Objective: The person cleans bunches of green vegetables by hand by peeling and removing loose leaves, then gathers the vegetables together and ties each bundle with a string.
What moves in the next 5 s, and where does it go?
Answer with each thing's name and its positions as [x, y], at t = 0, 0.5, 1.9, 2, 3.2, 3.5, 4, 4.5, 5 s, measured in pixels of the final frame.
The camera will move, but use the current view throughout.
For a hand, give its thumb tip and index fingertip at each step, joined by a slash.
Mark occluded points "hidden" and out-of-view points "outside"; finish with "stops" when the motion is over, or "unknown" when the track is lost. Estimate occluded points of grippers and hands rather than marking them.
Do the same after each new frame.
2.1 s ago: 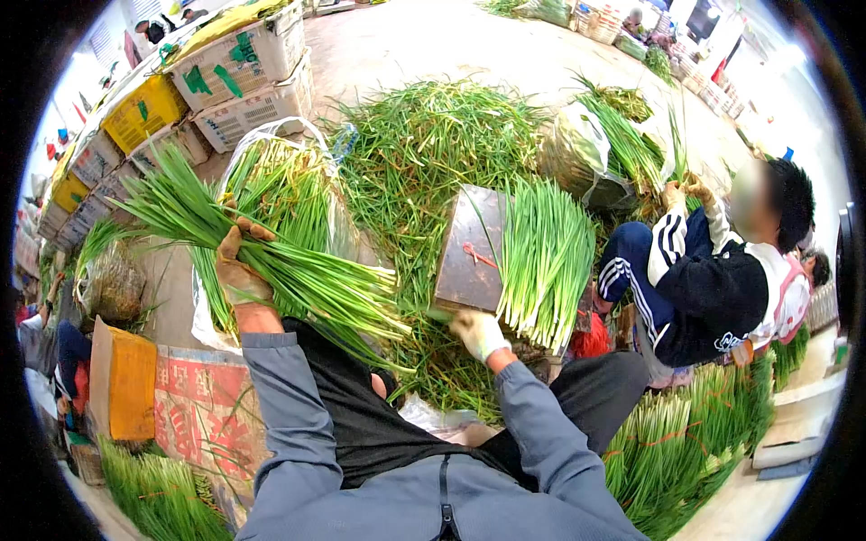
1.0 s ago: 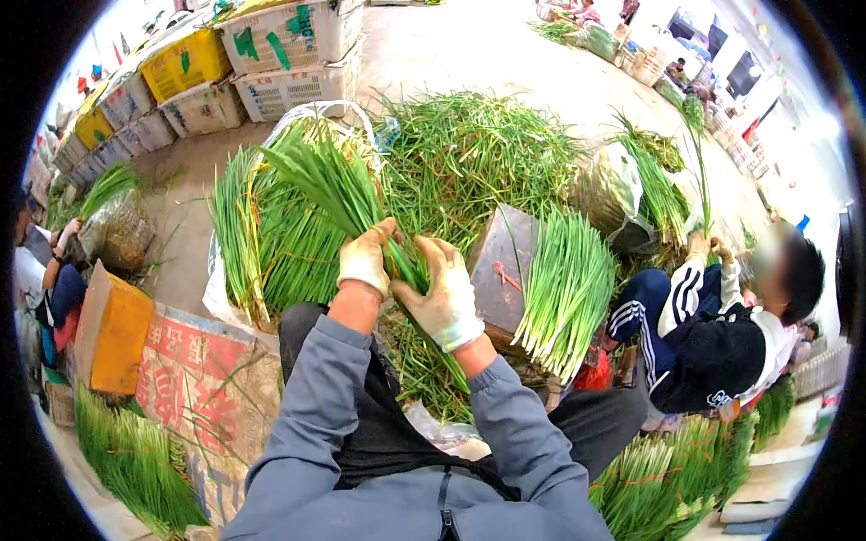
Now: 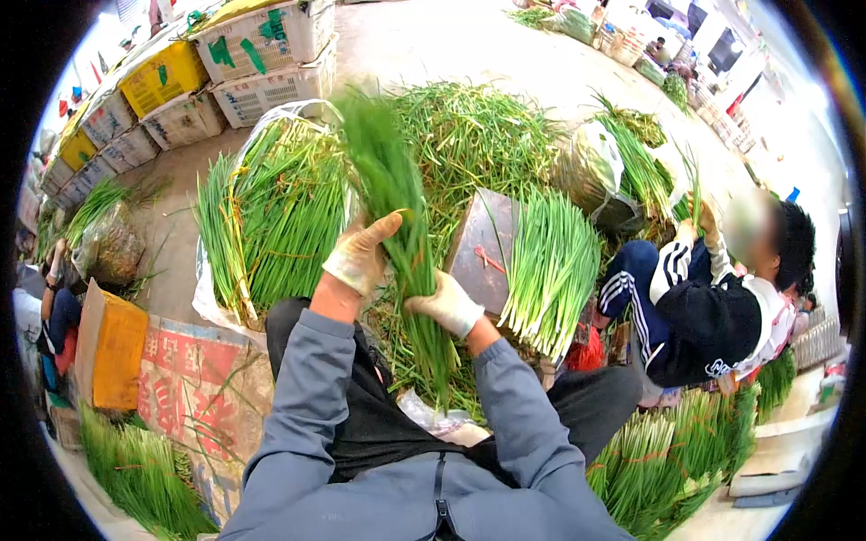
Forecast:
bunch of long green onions: [403, 243] [450, 281] [437, 316] [432, 311] [397, 281] [395, 277] [404, 284] [377, 282] [385, 284]
left hand: [394, 219]/[397, 198] [403, 271]/[443, 280] [410, 286]/[453, 274] [416, 287]/[443, 271] [391, 272]/[391, 235] [395, 274]/[395, 235] [393, 277]/[393, 237] [349, 263]/[356, 222] [365, 270]/[371, 227]
right hand: [406, 305]/[406, 280] [461, 273]/[432, 274] [480, 388]/[477, 384] [477, 387]/[475, 388] [468, 361]/[484, 342] [467, 364]/[469, 347] [490, 315]/[479, 319] [477, 359]/[489, 327] [491, 343]/[501, 322]

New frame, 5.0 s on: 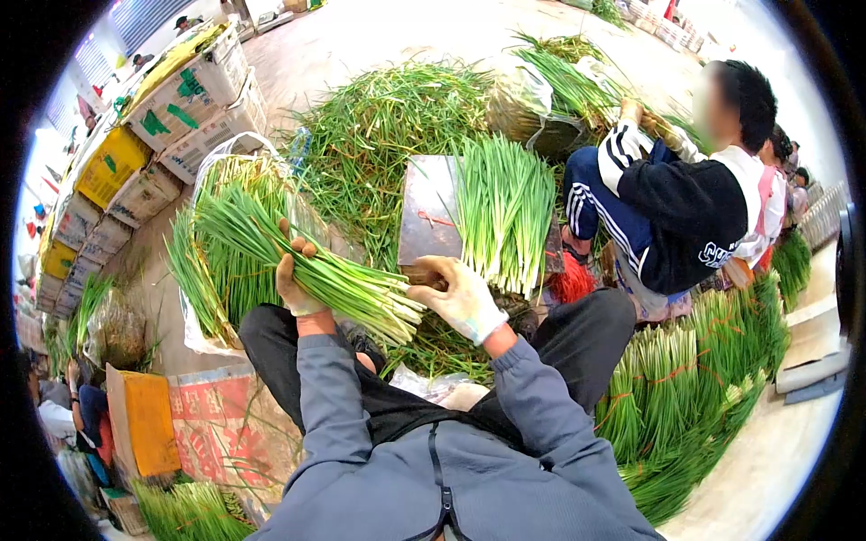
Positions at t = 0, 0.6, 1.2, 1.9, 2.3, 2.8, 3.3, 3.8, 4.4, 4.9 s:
bunch of long green onions: [311, 266] [310, 265] [298, 268] [314, 260] [325, 266] [327, 270] [326, 268] [327, 265] [331, 268] [337, 256]
left hand: [287, 258]/[287, 222] [290, 259]/[288, 223] [274, 264]/[269, 230] [291, 249]/[306, 223] [310, 252]/[313, 223] [313, 249]/[312, 231] [314, 251]/[315, 234] [312, 251]/[318, 228] [309, 251]/[319, 227] [340, 265]/[354, 234]
right hand: [416, 289]/[424, 267] [423, 297]/[424, 272] [419, 306]/[409, 289] [418, 296]/[414, 284] [433, 271]/[427, 261] [403, 305]/[398, 290] [396, 284]/[397, 272] [404, 276]/[403, 270] [451, 282]/[445, 277] [477, 239]/[468, 231]

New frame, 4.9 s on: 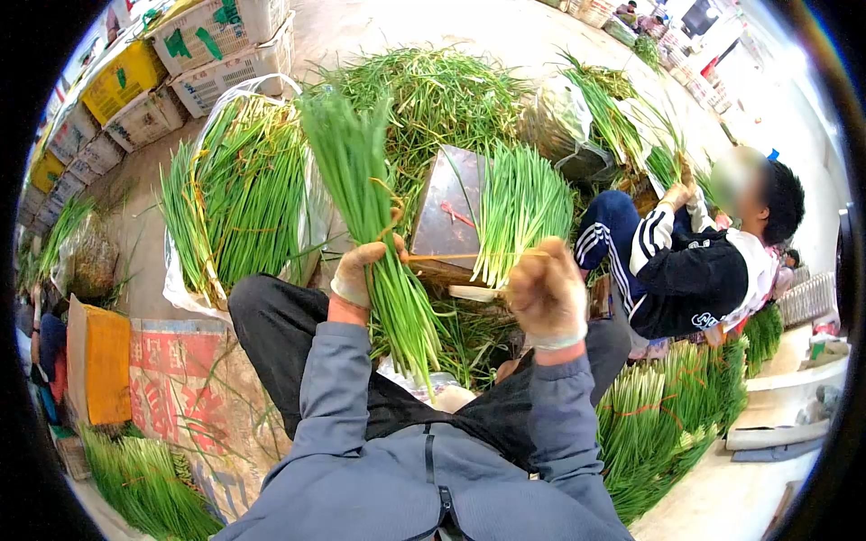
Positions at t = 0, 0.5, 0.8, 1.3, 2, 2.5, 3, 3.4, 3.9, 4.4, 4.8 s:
bunch of long green onions: [374, 237] [370, 241] [377, 251] [325, 242] [311, 226] [311, 213] [329, 228] [356, 226] [415, 206] [419, 216] [448, 229]
left hand: [378, 248]/[393, 216] [366, 238]/[383, 207] [361, 237]/[382, 207] [285, 209]/[301, 172] [270, 189]/[292, 156] [292, 182]/[309, 158] [311, 199]/[354, 180] [363, 224]/[374, 219] [308, 167]/[321, 168] [398, 235]/[394, 209] [329, 212]/[309, 186]
right hand: [553, 265]/[542, 253] [701, 373]/[677, 373] [483, 326]/[491, 301] [490, 366]/[489, 361] [426, 345]/[427, 345] [419, 276]/[412, 284] [400, 256]/[399, 248] [381, 341]/[416, 264] [441, 291]/[458, 245] [446, 284]/[457, 252] [462, 289]/[479, 256]

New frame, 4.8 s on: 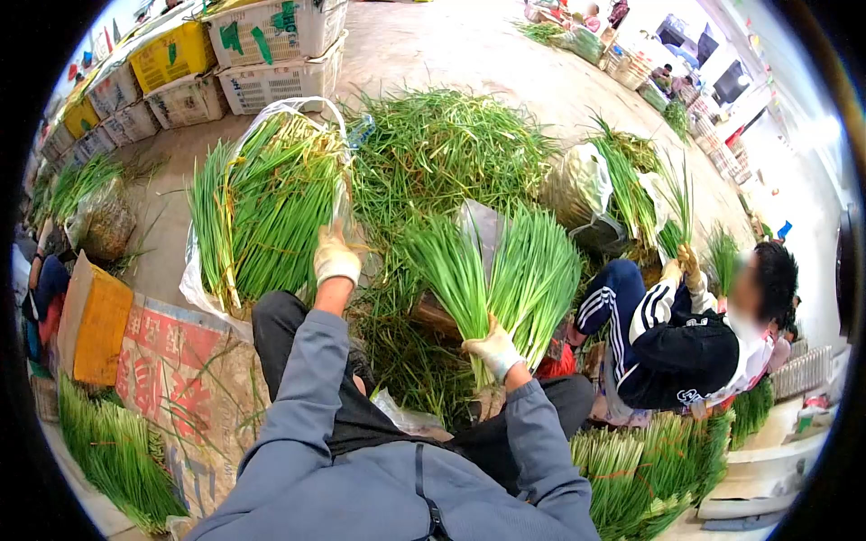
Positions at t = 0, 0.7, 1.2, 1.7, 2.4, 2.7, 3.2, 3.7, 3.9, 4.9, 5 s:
bunch of long green onions: [460, 287] [462, 293] [467, 292] [456, 291] [458, 290] [460, 288] [475, 300] [439, 299] [435, 305] [427, 293] [421, 291]
left hand: [353, 250]/[338, 221] [413, 290]/[408, 284] [419, 282]/[410, 275] [430, 300]/[424, 295] [423, 260]/[413, 252] [421, 264]/[420, 264] [349, 239]/[328, 231] [453, 334]/[457, 337] [447, 342]/[449, 341] [424, 329]/[453, 319] [418, 321]/[445, 312]
right hand: [464, 344]/[484, 315] [472, 357]/[471, 332] [482, 356]/[474, 337] [483, 352]/[465, 335] [481, 361]/[467, 339] [485, 366]/[470, 345] [491, 367]/[481, 353] [435, 360]/[454, 336] [431, 371]/[452, 350] [442, 372]/[433, 370] [438, 386]/[432, 389]

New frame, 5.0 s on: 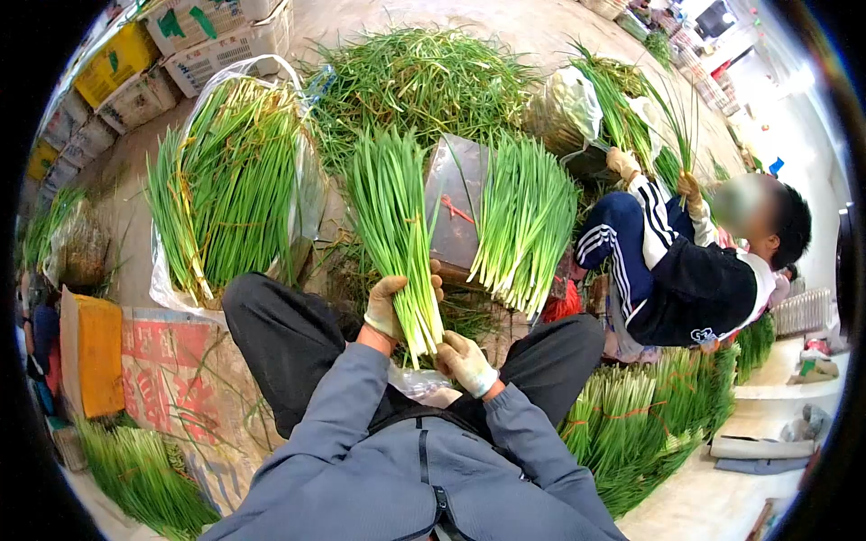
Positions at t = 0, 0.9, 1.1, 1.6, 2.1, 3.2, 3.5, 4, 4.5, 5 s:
bunch of long green onions: [402, 243] [408, 235] [403, 240] [407, 236] [412, 230] [367, 238] [366, 237] [373, 235] [398, 231] [441, 248]
left hand: [402, 279]/[433, 263] [404, 299]/[435, 277] [400, 291]/[431, 270] [409, 293]/[431, 277] [416, 298]/[437, 278] [380, 262]/[392, 247] [375, 267]/[391, 248] [378, 266]/[395, 244] [421, 284]/[441, 262] [427, 304]/[434, 302]
right hand: [437, 348]/[431, 351] [445, 241]/[448, 226] [484, 252]/[478, 247] [443, 271]/[443, 272] [456, 268]/[451, 266] [504, 322]/[499, 315] [432, 330]/[433, 321] [428, 336]/[427, 327] [427, 319]/[446, 286] [462, 304]/[453, 307]

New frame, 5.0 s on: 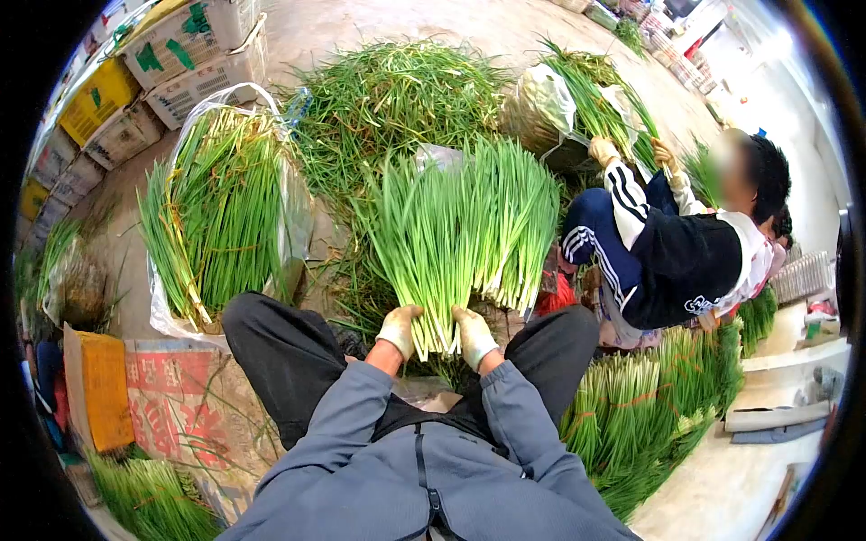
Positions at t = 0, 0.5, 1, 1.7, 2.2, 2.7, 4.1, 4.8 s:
left hand: [418, 310]/[425, 308] [430, 310]/[436, 308] [420, 307]/[434, 303] [417, 307]/[435, 302] [418, 304]/[441, 299] [418, 305]/[443, 297] [432, 313]/[443, 310] [427, 303]/[438, 305]
right hand: [452, 307]/[444, 311] [448, 309]/[444, 310] [456, 307]/[442, 307] [437, 294]/[442, 286] [452, 307]/[452, 301] [464, 292]/[463, 289] [444, 315]/[442, 311] [446, 332]/[441, 324]

